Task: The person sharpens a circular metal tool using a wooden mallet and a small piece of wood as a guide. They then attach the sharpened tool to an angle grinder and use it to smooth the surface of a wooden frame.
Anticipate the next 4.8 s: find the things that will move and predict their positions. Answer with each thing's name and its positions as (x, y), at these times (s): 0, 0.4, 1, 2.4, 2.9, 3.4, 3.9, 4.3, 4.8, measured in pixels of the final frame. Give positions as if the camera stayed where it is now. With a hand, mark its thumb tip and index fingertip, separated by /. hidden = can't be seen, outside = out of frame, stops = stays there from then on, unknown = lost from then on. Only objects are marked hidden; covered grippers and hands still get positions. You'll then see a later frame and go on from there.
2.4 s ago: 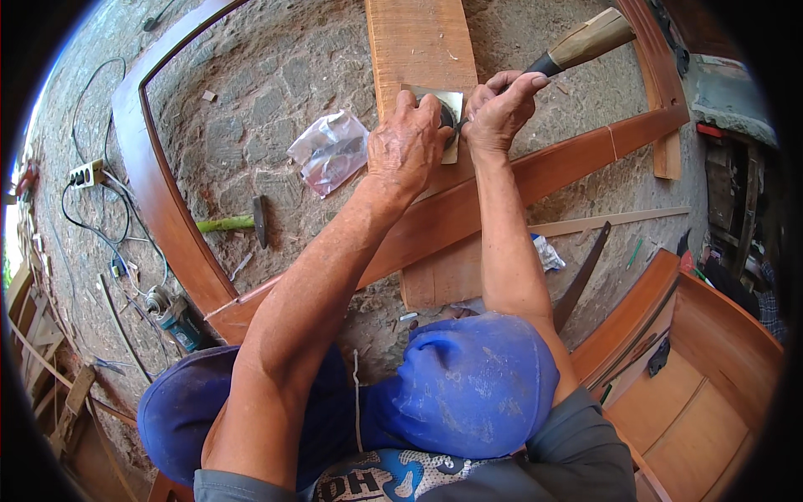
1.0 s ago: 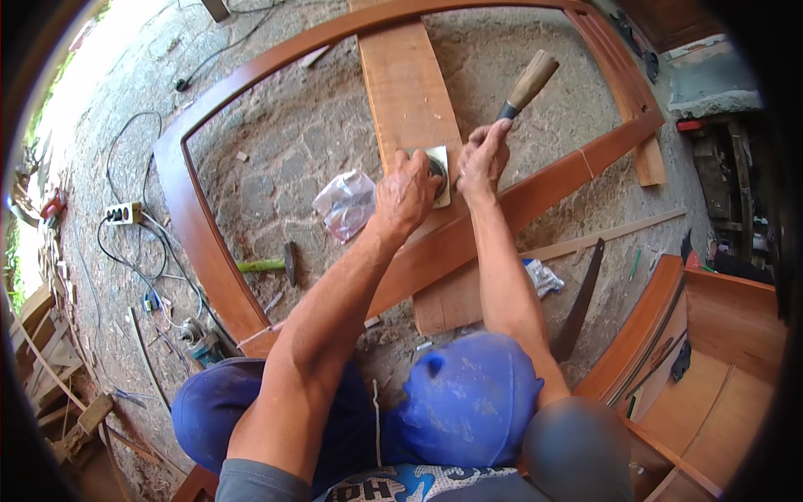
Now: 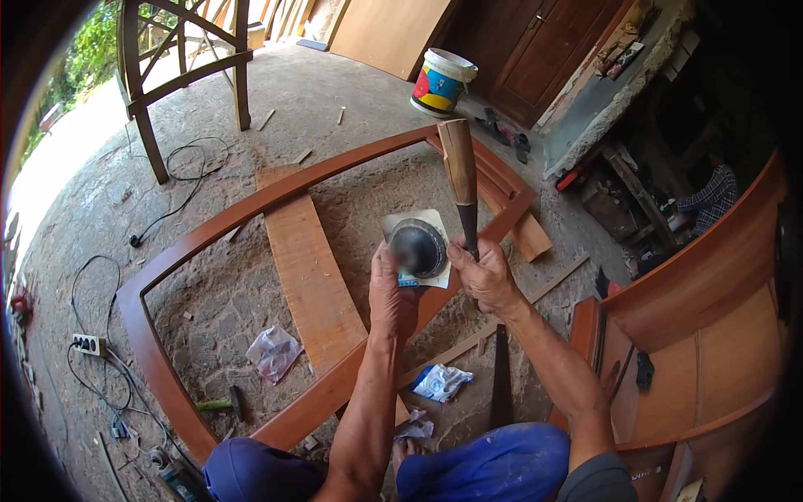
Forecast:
wooden-handled chisel: (465, 207) (471, 216) (464, 219) (443, 218) (427, 216) (426, 195) (441, 203) (397, 217) (392, 228)
round black sanding pad: (417, 248) (415, 273) (415, 284) (406, 282) (390, 293) (391, 301) (381, 283) (385, 297) (373, 301)
square sandpaper sheet: (418, 241) (422, 266) (416, 291) (405, 271) (400, 280) (400, 284) (373, 264) (377, 276) (369, 285)
left hand: (391, 248)/(397, 241) (385, 261)/(393, 247) (378, 264)/(387, 270) (372, 262)/(378, 264) (385, 283)/(372, 268) (382, 282)/(389, 283) (358, 271)/(362, 274) (393, 295)/(393, 280) (370, 294)/(379, 274)
right hand: (452, 251)/(451, 255) (445, 259)/(441, 260) (449, 258)/(443, 260) (427, 256)/(427, 251) (419, 262)/(420, 263) (413, 240)/(416, 248) (415, 244)/(415, 242) (398, 261)/(396, 266) (396, 259)/(392, 274)

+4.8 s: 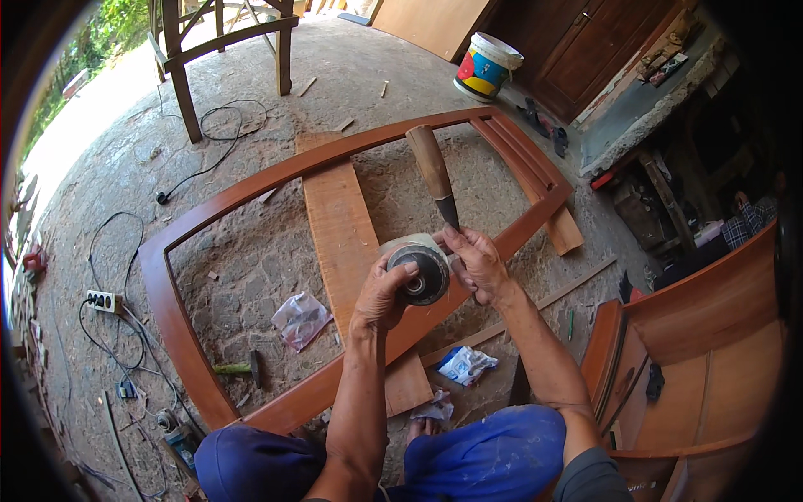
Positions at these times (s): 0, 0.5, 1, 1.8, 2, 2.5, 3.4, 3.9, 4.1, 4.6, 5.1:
wooden-handled chisel: (444, 201) (404, 215) (401, 202) (379, 204) (380, 203) (383, 205) (393, 222) (392, 214) (401, 218) (412, 223) (414, 223)
round black sanding pad: (418, 274) (345, 291) (349, 285) stops
square sandpaper sheet: (415, 257) (376, 271) (352, 280) (349, 279) (350, 279) (351, 277) (357, 283) (357, 281) stops
left hand: (417, 266)/(425, 247) (360, 276)/(354, 271) (353, 278)/(345, 268) (352, 279)/(347, 269) (355, 280)/(348, 268) (363, 289)/(349, 265) (364, 286)/(349, 265) (361, 302)/(347, 268) (361, 301)/(347, 266) (361, 301)/(346, 267) (363, 301)/(338, 268)
right hand: (446, 233)/(439, 249) (402, 241)/(395, 253) (402, 213)/(378, 232) (383, 211)/(365, 237) (383, 212)/(364, 236) (385, 215)/(366, 238) (394, 228)/(375, 253) (392, 222)/(377, 246) (400, 225)/(381, 248) (409, 233)/(389, 254) (415, 232)/(392, 254)

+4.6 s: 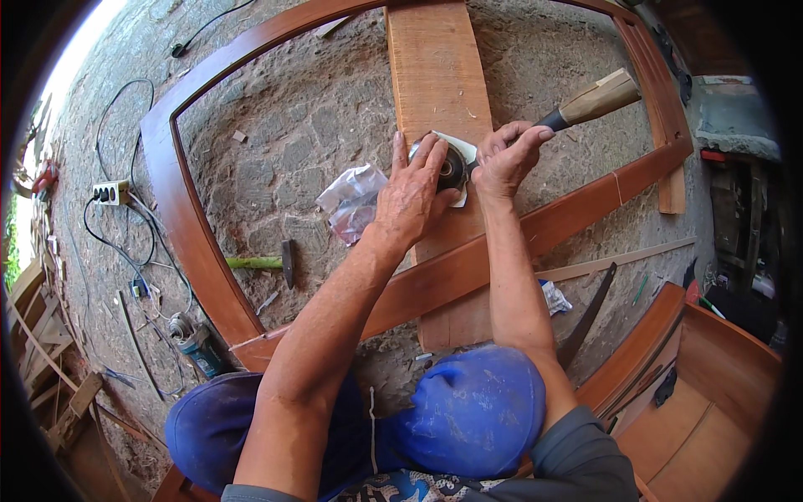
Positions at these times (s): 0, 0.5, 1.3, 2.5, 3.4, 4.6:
wooden-handled chisel: (558, 118) (560, 118) (542, 110) (509, 98) (540, 78) (600, 93)
round black sanding pad: (440, 168) (438, 166) (439, 170) (437, 169) (472, 134) (530, 176)
square sandpaper sheet: (448, 163) (446, 158) (447, 162) (443, 163) (488, 118) hidden
left hand: (453, 194)/(442, 143) (454, 193)/(429, 140) (444, 198)/(426, 140) (442, 200)/(425, 147) (466, 140)/(450, 104) (508, 125)/(530, 136)
right hand: (554, 131)/(509, 145) (559, 131)/(515, 146) (540, 121)/(499, 136) (474, 130)/(480, 140) (521, 147)/(522, 139) (611, 139)/(593, 144)

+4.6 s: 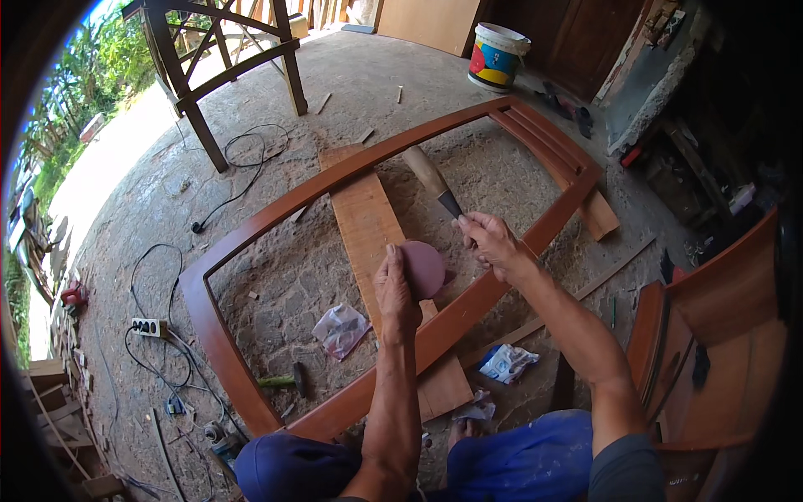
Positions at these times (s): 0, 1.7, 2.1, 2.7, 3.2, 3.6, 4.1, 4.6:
round black sanding pad: (420, 270) (478, 183) (354, 294) (373, 278) (370, 277) (328, 274) (297, 112) (439, 113)
teal angle grinder: (227, 449) (227, 449) (227, 449) (240, 457) (192, 456) (119, 416) (221, 197) (340, 194)
left hand: (392, 247)/(414, 248) (464, 183)/(452, 189) (288, 332)/(285, 313) (267, 468)/(247, 472) (217, 467)/(213, 459) (110, 440)/(112, 376) (235, 195)/(228, 170) (381, 197)/(304, 130)
right hand: (465, 221)/(460, 231) (467, 221)/(459, 157) (356, 322)/(349, 250) (368, 283)/(367, 248) (373, 279)/(366, 239) (330, 283)/(322, 231) (299, 192)/(320, 37) (425, 185)/(463, 55)

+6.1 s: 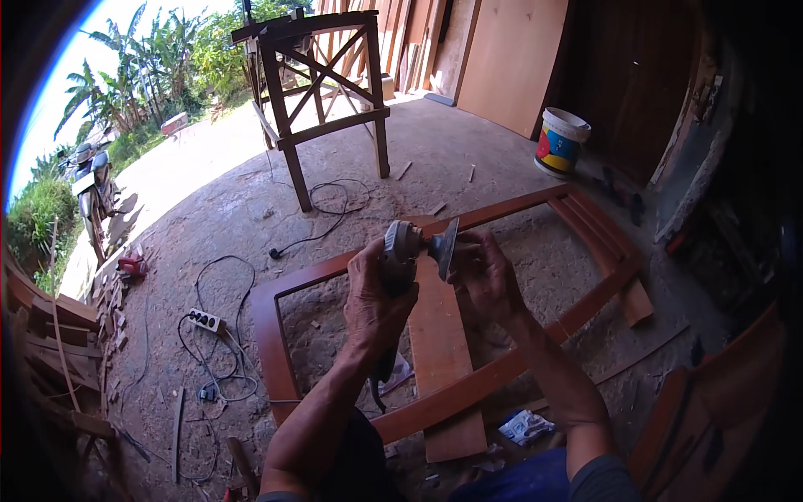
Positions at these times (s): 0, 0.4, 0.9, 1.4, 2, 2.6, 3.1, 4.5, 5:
round black sanding pad: (445, 247) (427, 234) (427, 229) (420, 229) (418, 228) (423, 233) (467, 282) (463, 279) (470, 280)
teal angle grinder: (394, 289) (385, 301) (391, 305) (384, 309) (383, 302) (383, 306) (436, 332) (435, 318) (442, 318)
left hand: (409, 285)/(382, 242) (412, 283)/(382, 244) (416, 283)/(384, 243) (418, 282)/(387, 247) (411, 279)/(382, 243) (410, 283)/(382, 245) (438, 327)/(429, 271) (417, 305)/(409, 253) (427, 309)/(416, 258)
right hand: (455, 257)/(458, 237) (443, 263)/(450, 231) (443, 276)/(456, 213) (423, 288)/(441, 216) (420, 291)/(440, 223) (418, 271)/(446, 202) (435, 317)/(450, 287) (459, 295)/(456, 254) (483, 274)/(466, 262)

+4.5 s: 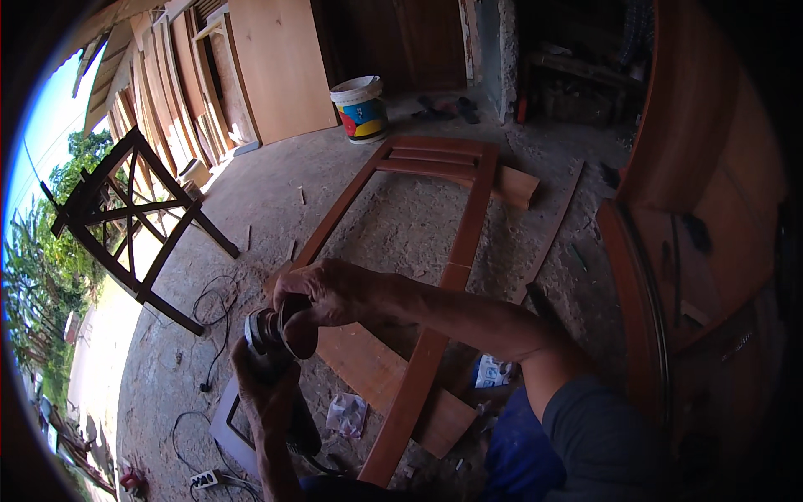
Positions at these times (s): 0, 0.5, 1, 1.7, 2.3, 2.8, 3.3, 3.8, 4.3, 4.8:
round black sanding pad: (296, 325) (300, 322) (294, 324) (279, 315) hidden hidden hidden hidden hidden hidden
teal angle grinder: (282, 383) (287, 381) (288, 383) (294, 399) (312, 412) (295, 402) (298, 401) (301, 407) (301, 393) (304, 391)
left hand: (290, 367)/(251, 333) (297, 365)/(258, 333) (297, 363)/(257, 333) (282, 359)/(237, 339) (306, 367)/(272, 347) (293, 366)/(264, 346) (304, 363)/(269, 345) (318, 369)/(278, 348) (297, 353)/(259, 342) (292, 342)/(268, 343)
right hand: (299, 343)/(279, 308) (297, 314)/(293, 306) (268, 309)/(280, 302) (294, 364)/(268, 344) (276, 372)/(289, 347) (292, 373)/(276, 347) (313, 391)/(299, 361) (304, 401)/(299, 363) (251, 357)/(270, 339) (244, 337)/(263, 328)

